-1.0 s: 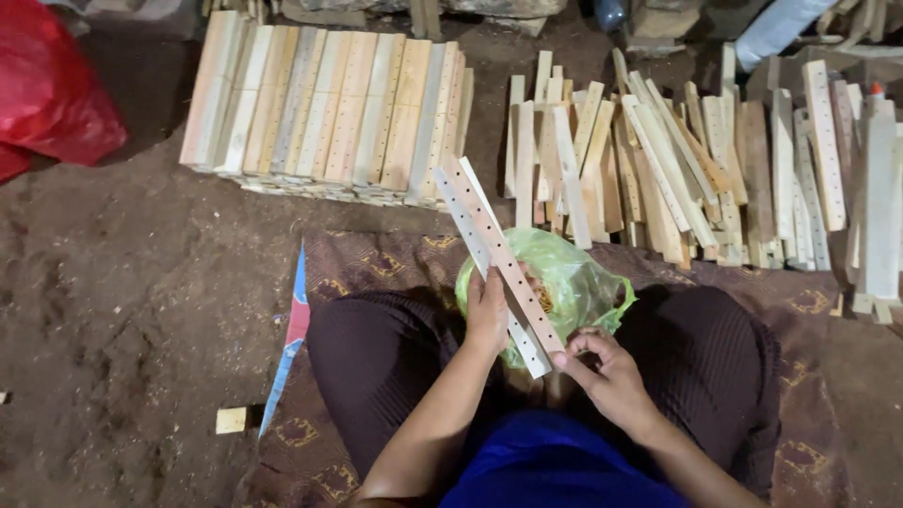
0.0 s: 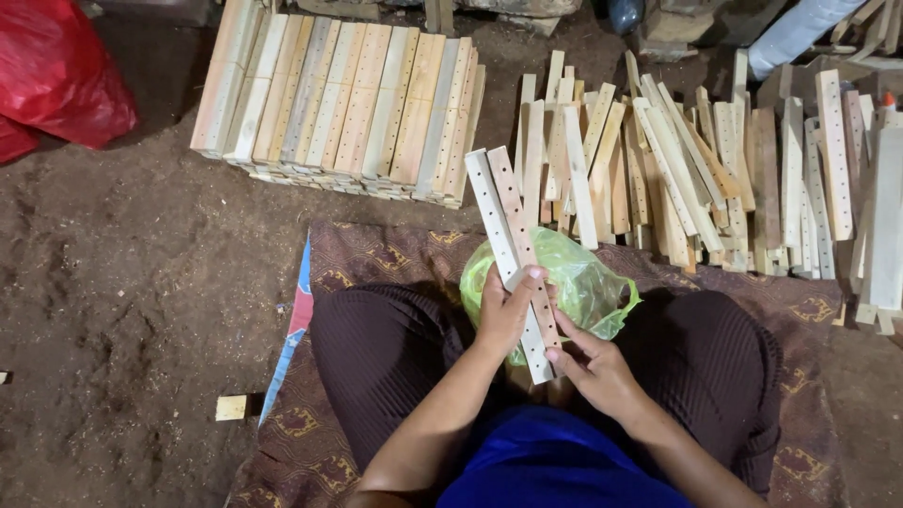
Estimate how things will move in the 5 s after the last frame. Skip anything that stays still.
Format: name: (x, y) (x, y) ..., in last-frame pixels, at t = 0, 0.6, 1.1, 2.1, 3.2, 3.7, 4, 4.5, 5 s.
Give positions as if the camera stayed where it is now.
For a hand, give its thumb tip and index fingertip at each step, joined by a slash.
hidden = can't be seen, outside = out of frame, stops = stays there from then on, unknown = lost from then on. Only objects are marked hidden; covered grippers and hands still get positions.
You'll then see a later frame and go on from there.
bunch of drilled wooden slats: (514, 264) (522, 266) (503, 258) (493, 273) (483, 262) (495, 268) (499, 267) (498, 262) (508, 269)
left hand: (536, 274)/(525, 260) (537, 265)/(534, 267) (513, 238)/(507, 238) (504, 253)/(499, 250) (478, 230)/(487, 227) (497, 238)/(504, 234) (503, 246)/(505, 240) (507, 241)/(509, 232) (526, 264)/(513, 251)
right hand: (551, 359)/(553, 311) (545, 333)/(555, 291) (595, 300)/(563, 285) (534, 320)/(533, 326) (543, 368)/(553, 312) (532, 376)/(548, 318) (546, 374)/(548, 315) (526, 380)/(534, 330) (544, 364)/(547, 286)

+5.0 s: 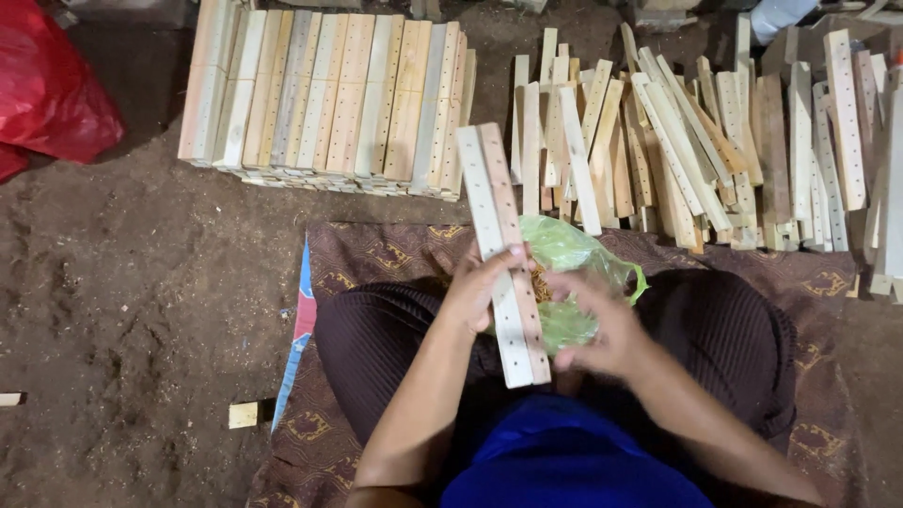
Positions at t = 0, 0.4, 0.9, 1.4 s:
bunch of drilled wooden slats: (502, 255) (545, 301) (533, 283) (530, 273)
left hand: (520, 249)/(507, 236) (564, 304)/(552, 289) (551, 279)/(539, 268) (547, 278)/(538, 267)
right hand: (543, 351)/(542, 271) (569, 133)/(531, 157) (595, 160)/(577, 148) (571, 207)/(589, 225)

